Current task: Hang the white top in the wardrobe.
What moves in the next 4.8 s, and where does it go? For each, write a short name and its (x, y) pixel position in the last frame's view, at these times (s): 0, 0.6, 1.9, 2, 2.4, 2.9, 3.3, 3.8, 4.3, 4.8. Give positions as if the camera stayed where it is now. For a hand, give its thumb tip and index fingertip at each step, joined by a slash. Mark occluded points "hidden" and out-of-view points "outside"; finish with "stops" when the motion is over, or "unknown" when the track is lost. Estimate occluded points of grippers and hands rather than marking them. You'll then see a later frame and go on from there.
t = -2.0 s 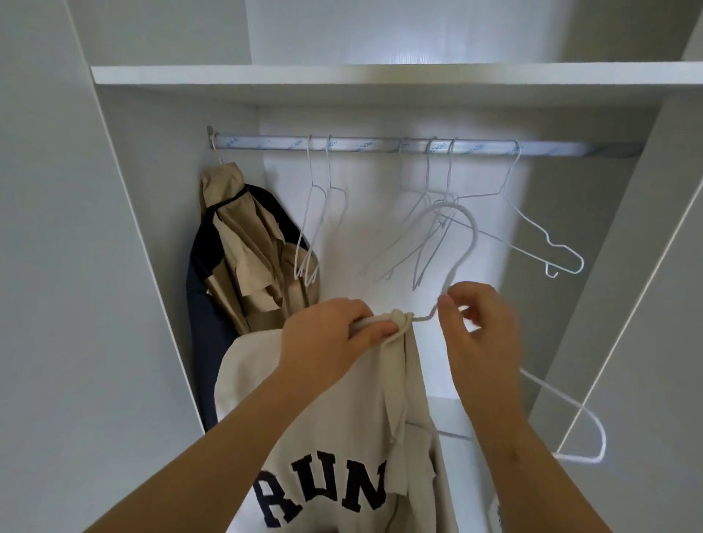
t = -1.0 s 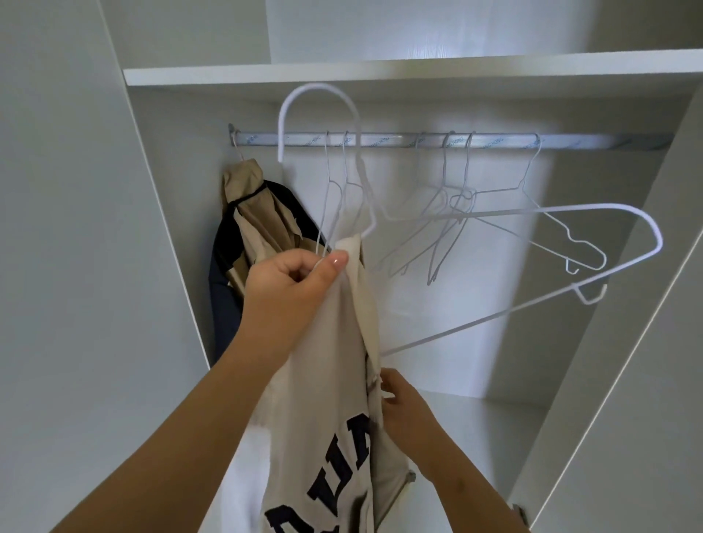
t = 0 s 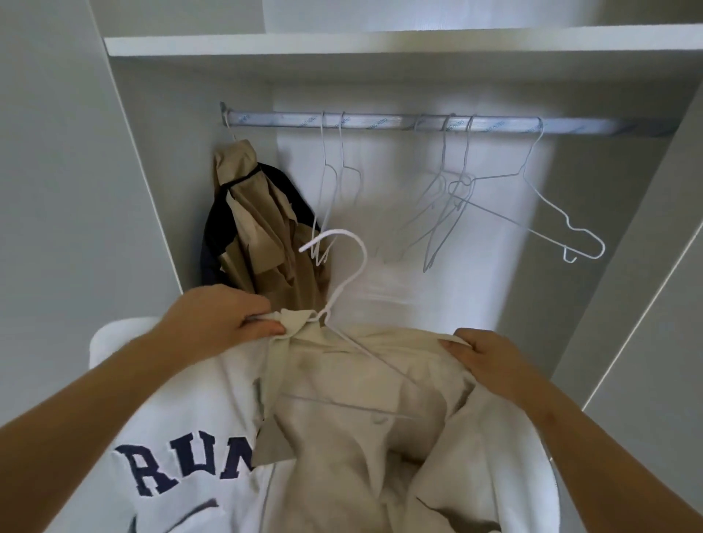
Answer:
white top with dark lettering: (324, 434) (339, 417) (373, 453) (371, 453) (338, 405) (265, 323) (269, 262) (282, 273) (289, 277) (283, 279)
white clothes hanger: (324, 346) (348, 297) (385, 369) (382, 370) (329, 325) (267, 222) (258, 141) (269, 158) (279, 158) (279, 157)
left hand: (284, 328)/(239, 327) (317, 296)/(294, 316) (374, 356)/(366, 358) (365, 362)/(358, 352) (271, 321)/(276, 322) (237, 229)/(244, 226) (234, 186)/(239, 180) (234, 200)/(239, 195) (218, 231)/(231, 209) (210, 227)/(222, 202)
right hand: (441, 334)/(466, 358) (371, 331)/(377, 363) (405, 349)/(402, 389) (405, 357)/(400, 392) (328, 349)/(327, 357) (249, 256)/(250, 250) (245, 173)/(248, 168) (260, 186)/(269, 181) (276, 208)/(285, 199) (267, 212)/(272, 195)

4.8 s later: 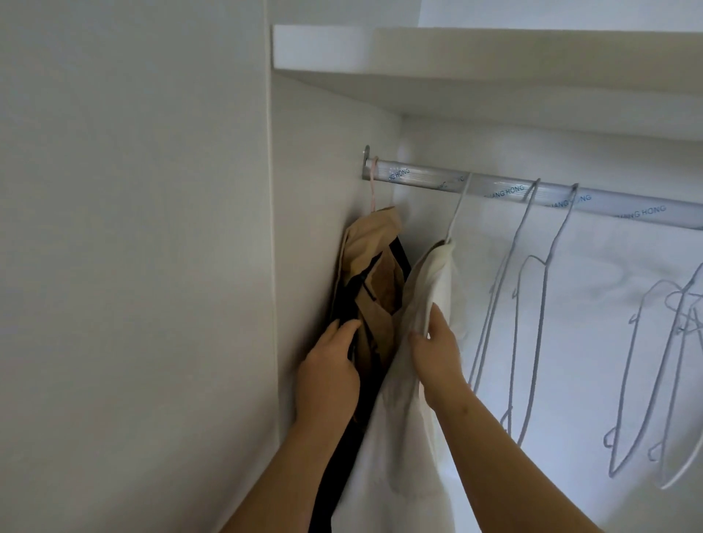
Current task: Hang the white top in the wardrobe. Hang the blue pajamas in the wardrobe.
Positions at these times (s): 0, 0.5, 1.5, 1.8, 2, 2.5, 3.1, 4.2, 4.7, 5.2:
white top with dark lettering: (404, 412) (405, 446) (406, 462) stops
left hand: (331, 349)/(352, 306) (354, 379)/(340, 335) unknown
right hand: (418, 329)/(421, 296) (400, 399)/(424, 361) unknown

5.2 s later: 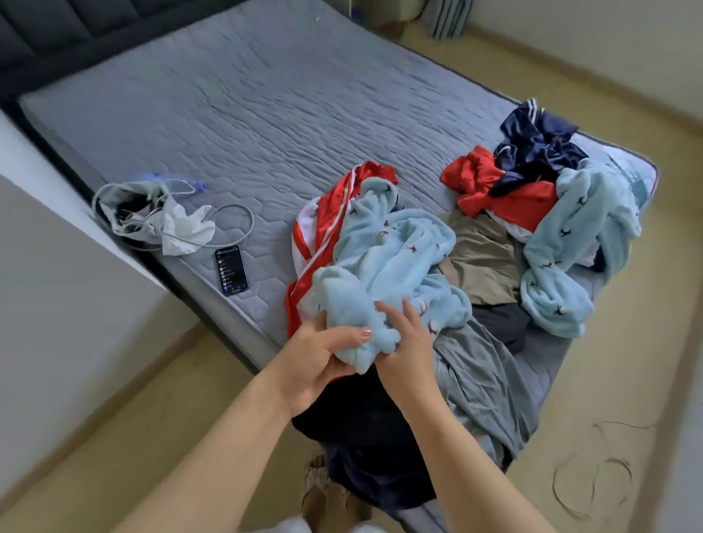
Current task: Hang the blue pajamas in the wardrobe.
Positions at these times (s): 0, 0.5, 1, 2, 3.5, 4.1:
light blue fleece pajama top: (384, 269) (416, 286) (378, 361) (351, 363) hidden hidden
left hand: (373, 332)/(379, 303) (411, 324)/(384, 219) (361, 319)/(379, 294) (218, 360)/(269, 361) unknown
right hand: (373, 342)/(362, 301) (494, 227)/(472, 203) (379, 353)/(397, 287) (322, 367)/(306, 377) unknown

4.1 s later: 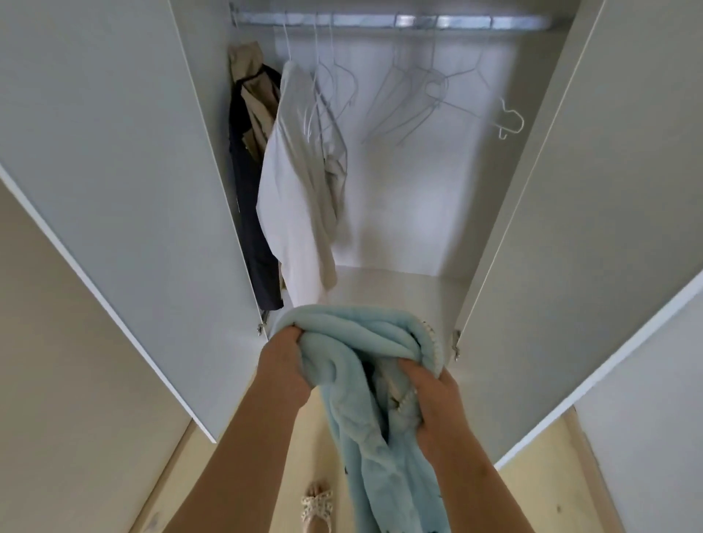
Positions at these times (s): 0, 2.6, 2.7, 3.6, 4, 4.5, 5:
light blue fleece pajama top: (373, 407) hidden (266, 128) (295, 200) (317, 224) (332, 213) (327, 216)
white clothes hanger: (319, 93) (292, 43) (291, 47) (278, 129) (331, 166) (342, 155) (354, 153)
right hand: (393, 356)/(393, 344) (301, 97)/(296, 90) (302, 99)/(297, 93) (355, 214)/(337, 201) (393, 267)/(373, 252) (378, 219)/(372, 220) (419, 174)/(402, 178)

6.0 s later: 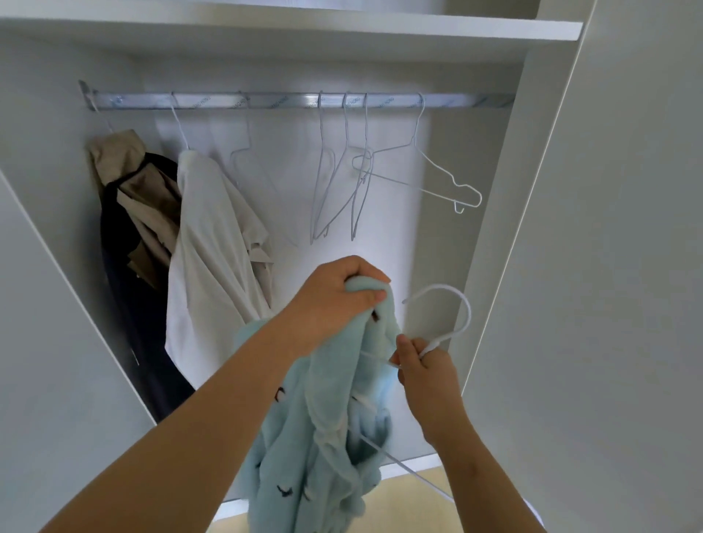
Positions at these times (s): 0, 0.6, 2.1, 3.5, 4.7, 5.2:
light blue fleece pajama top: (324, 412) (334, 402) (332, 363) (350, 381) (255, 433) (270, 439)
white clothes hanger: (384, 390) (445, 383) (462, 369) (448, 325) (263, 342) (272, 357)
left hand: (382, 291)/(388, 282) (330, 286)/(338, 282) (301, 218)/(283, 235) (422, 293)/(390, 298) (178, 327)/(203, 333) unknown
right hand: (402, 334)/(394, 362) (477, 328)/(483, 357) (482, 316)/(474, 335) (456, 256)/(453, 287) (426, 336)/(375, 364) unknown

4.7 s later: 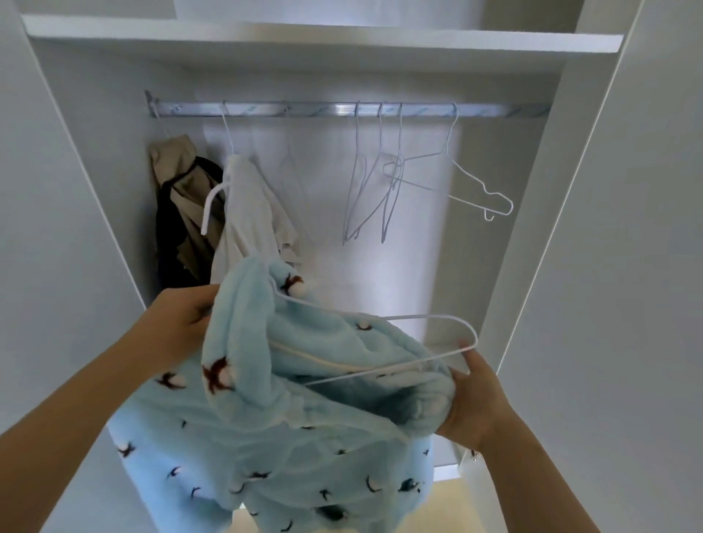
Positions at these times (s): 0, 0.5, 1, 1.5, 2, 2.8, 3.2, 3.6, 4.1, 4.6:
white top with dark lettering: (250, 225) (250, 225) (250, 225) (250, 225) (250, 225) (250, 225) (250, 225) (198, 169) (166, 148) (153, 134)
light blue fleece pajama top: (291, 412) (302, 421) (311, 429) (355, 397) (368, 414) (371, 405) (337, 341) (282, 274) (256, 212) (271, 219)
white clothes hanger: (302, 330) (307, 346) (310, 358) (322, 286) (377, 312) (385, 325) (313, 285) (276, 203) (253, 122) (264, 130)

